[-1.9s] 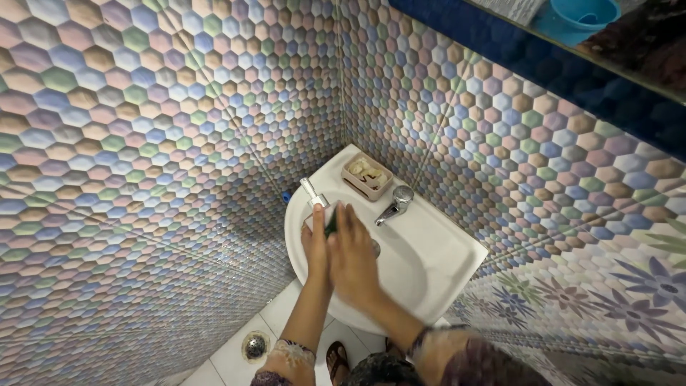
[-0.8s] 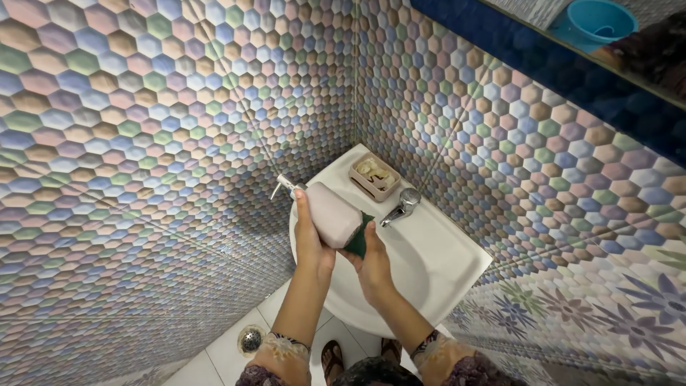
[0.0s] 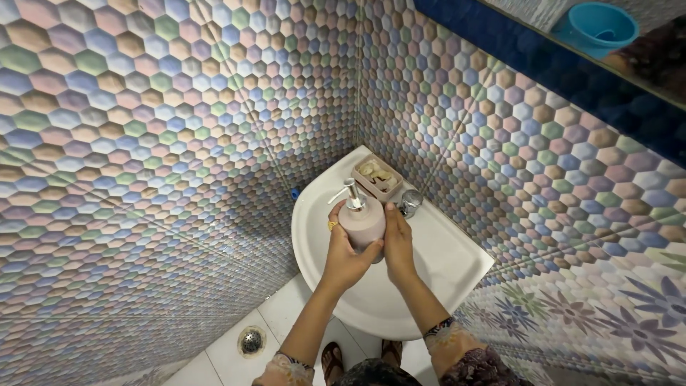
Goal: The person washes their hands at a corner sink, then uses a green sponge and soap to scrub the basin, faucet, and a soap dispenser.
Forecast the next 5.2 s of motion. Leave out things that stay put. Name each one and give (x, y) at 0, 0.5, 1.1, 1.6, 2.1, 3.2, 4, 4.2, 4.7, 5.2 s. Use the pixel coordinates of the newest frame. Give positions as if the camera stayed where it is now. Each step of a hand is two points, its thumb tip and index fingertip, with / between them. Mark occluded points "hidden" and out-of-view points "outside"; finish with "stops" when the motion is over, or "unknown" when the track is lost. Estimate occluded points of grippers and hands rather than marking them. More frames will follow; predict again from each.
pale pink soap dispenser: (361, 221) (370, 231) (364, 224) (364, 223) (351, 218) (357, 223) (347, 236) (349, 249) (351, 239) (351, 246)
dark green scouring pad: (382, 226) (396, 224) (389, 221) (385, 220) (376, 225) (379, 216) (381, 221) (375, 224) (379, 219) (376, 226)
left hand: (380, 243)/(345, 199) (382, 256)/(340, 188) (377, 247)/(341, 213) (375, 238)/(346, 213) (363, 237)/(332, 209) (374, 248)/(334, 215) (368, 253)/(340, 214) (367, 277)/(357, 234) (377, 258)/(341, 222) (374, 272)/(349, 226)
right hand: (392, 205)/(374, 205) (365, 238)/(374, 204) (341, 239)/(369, 208) (344, 230)/(370, 205) (344, 236)/(367, 206) (337, 235)/(355, 205) (354, 228)/(355, 209) (353, 244)/(349, 228) (351, 225)/(356, 210) (351, 233)/(356, 212)

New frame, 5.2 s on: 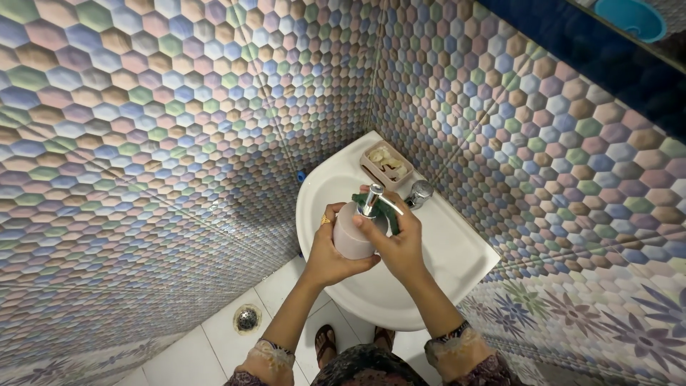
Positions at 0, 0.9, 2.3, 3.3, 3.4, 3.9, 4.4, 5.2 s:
pale pink soap dispenser: (355, 231) (352, 225) (351, 223) (341, 268) (339, 265) (345, 236) (363, 233) (352, 226)
dark green scouring pad: (384, 212) (400, 227) (370, 211) (369, 234) (371, 233) (375, 229) (389, 227) (372, 231)
left hand: (377, 259)/(355, 210) (376, 243)/(340, 206) (371, 241)/(336, 204) (322, 291)/(369, 258) (325, 287)/(366, 259) (356, 266)/(353, 218) (380, 262)/(350, 212) (375, 245)/(343, 213)
right hand: (358, 217)/(364, 196) (385, 223)/(386, 210) (338, 243)/(368, 198) (351, 281)/(349, 220) (351, 276)/(354, 216) (353, 248)/(367, 210) (352, 239)/(375, 208) (354, 240)/(371, 206)

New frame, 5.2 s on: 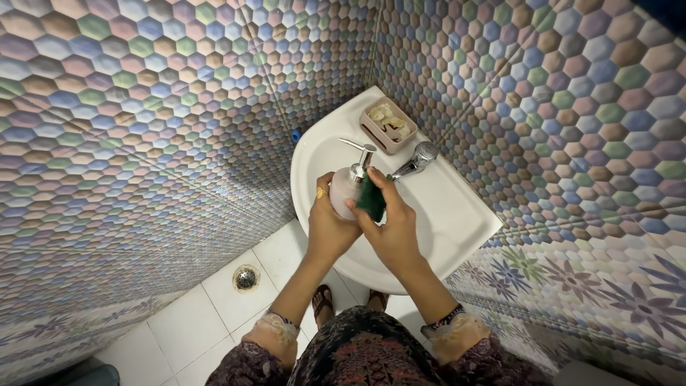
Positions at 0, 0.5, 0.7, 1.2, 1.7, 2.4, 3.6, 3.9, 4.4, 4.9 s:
pale pink soap dispenser: (349, 191) (361, 211) (359, 217) (339, 197) (337, 201) (336, 196) (332, 194) (336, 197) (351, 203) (344, 198)
dark green scouring pad: (371, 197) (396, 189) (387, 196) (363, 202) (363, 174) (365, 190) (373, 208) (381, 188) (368, 193) (354, 199)
left hand: (374, 212)/(341, 177) (351, 222)/(352, 187) (362, 242)/(364, 197) (365, 217)/(331, 179) (346, 222)/(329, 177) (325, 208)/(338, 172) (344, 211)/(318, 175) (354, 216)/(323, 176) (368, 217)/(348, 183) (325, 186)/(354, 187)
right hand: (351, 207)/(371, 169) (363, 208)/(379, 170) (356, 215)/(367, 176) (352, 208)/(358, 181) (372, 182)/(362, 166) (368, 204)/(366, 175) (378, 199)/(364, 211) (379, 189)/(376, 174) (373, 176)/(361, 176) (342, 214)/(346, 180)

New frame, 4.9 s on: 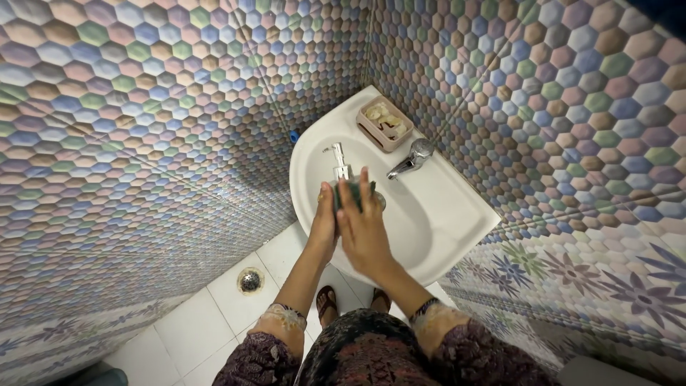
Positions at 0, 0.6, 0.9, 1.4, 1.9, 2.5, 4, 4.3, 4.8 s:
pale pink soap dispenser: (343, 195) (344, 193) (360, 194) (342, 192) (346, 190) (363, 190) (380, 215) stops
dark green scouring pad: (353, 195) (369, 197) (368, 231) (379, 222) (400, 220) (385, 221) (384, 212) (373, 203) (371, 174)
left hand: (324, 183)/(353, 185) (361, 204)/(333, 174) (378, 213)/(348, 171) (364, 205)/(333, 175) (363, 203)/(342, 177) (369, 203)/(364, 178) (429, 159)/(425, 137) (405, 142)/(392, 128) (360, 174)/(360, 179)
right hand: (341, 211)/(344, 177) (366, 209)/(371, 190) (381, 201)/(361, 201) (377, 211)/(371, 218) (404, 224)/(405, 207) (392, 220)/(388, 214) (381, 203)/(374, 200) (375, 187)/(368, 186) (366, 168)/(364, 179)

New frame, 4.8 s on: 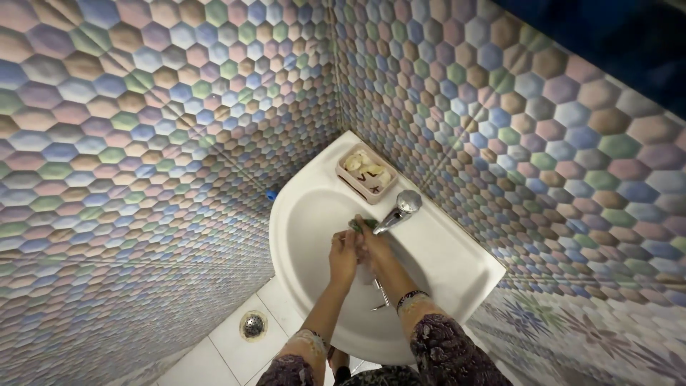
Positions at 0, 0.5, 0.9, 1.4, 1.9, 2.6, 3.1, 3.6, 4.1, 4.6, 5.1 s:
dark green scouring pad: (364, 225) (366, 231) (367, 236) (369, 243) (363, 249) (373, 255) (369, 248) (383, 253) (353, 264) (348, 253) (343, 241)
left hand: (350, 233)/(352, 235) (379, 232)/(358, 215) (377, 233)/(357, 214) (356, 239)/(358, 228) (351, 218)/(350, 236) (360, 213)/(356, 227) (344, 233)/(347, 236) (376, 237)/(371, 223) (334, 237)/(339, 239) (326, 241)/(333, 248) (313, 233)/(331, 238)
right hand: (358, 220)/(358, 232) (377, 224)/(362, 218) (383, 232)/(368, 223) (367, 222)/(359, 221) (360, 219)/(362, 231) (374, 236)/(366, 236) (366, 226)/(366, 239) (382, 237)/(375, 231) (361, 233)/(358, 253) (339, 219)/(336, 245) (345, 220)/(334, 225)

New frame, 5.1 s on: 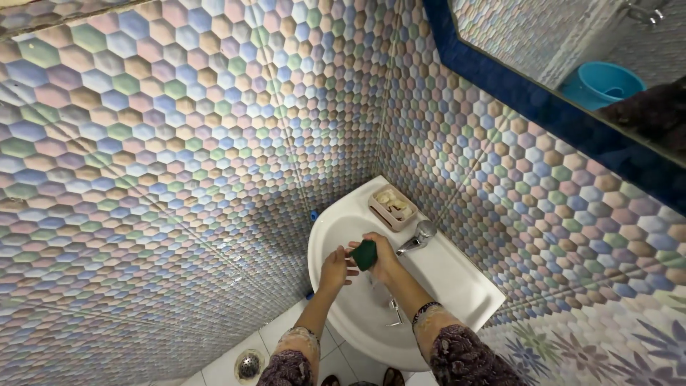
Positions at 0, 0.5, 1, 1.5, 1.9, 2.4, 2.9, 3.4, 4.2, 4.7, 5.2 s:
dark green scouring pad: (364, 254) (359, 255) (348, 253) (358, 237) (489, 261) outside hidden hidden hidden hidden hidden
left hand: (341, 245)/(352, 254) (350, 256)/(350, 255) (337, 255)/(337, 249) (346, 246)/(342, 249) (471, 264)/(465, 261) outside unknown
right hand: (368, 236)/(358, 240) (363, 249)/(364, 248) (355, 248)/(356, 241) (367, 233)/(370, 215) (499, 267)/(494, 258) outside unknown

